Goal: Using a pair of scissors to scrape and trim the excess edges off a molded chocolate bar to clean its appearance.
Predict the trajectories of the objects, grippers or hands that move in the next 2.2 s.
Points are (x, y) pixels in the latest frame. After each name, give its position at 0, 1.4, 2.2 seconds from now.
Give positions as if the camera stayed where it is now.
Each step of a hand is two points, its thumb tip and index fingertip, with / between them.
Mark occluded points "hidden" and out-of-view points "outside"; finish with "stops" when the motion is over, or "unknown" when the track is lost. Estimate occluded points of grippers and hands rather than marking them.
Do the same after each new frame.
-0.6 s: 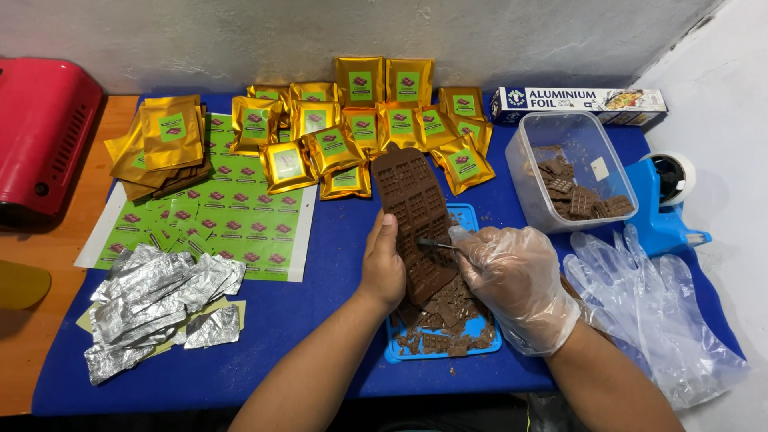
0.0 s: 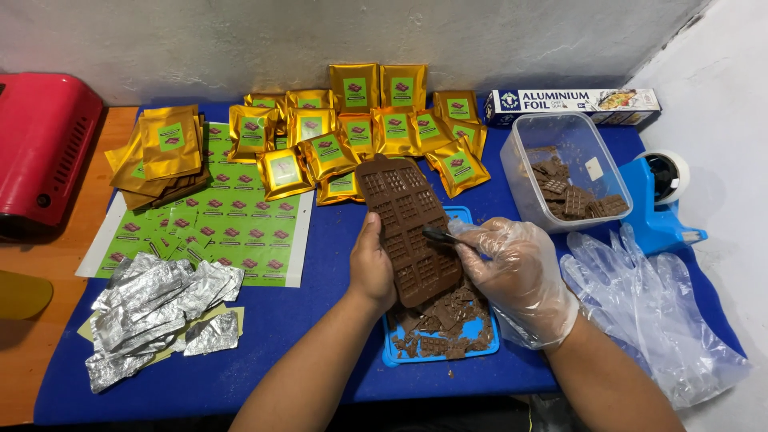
metal scissors: (454, 240) (447, 221) (489, 237)
left hand: (382, 221)/(381, 198) (420, 236)/(392, 196) (411, 229)/(394, 193)
right hand: (453, 238)/(452, 240) (451, 218)/(446, 212) (544, 219)/(526, 237)

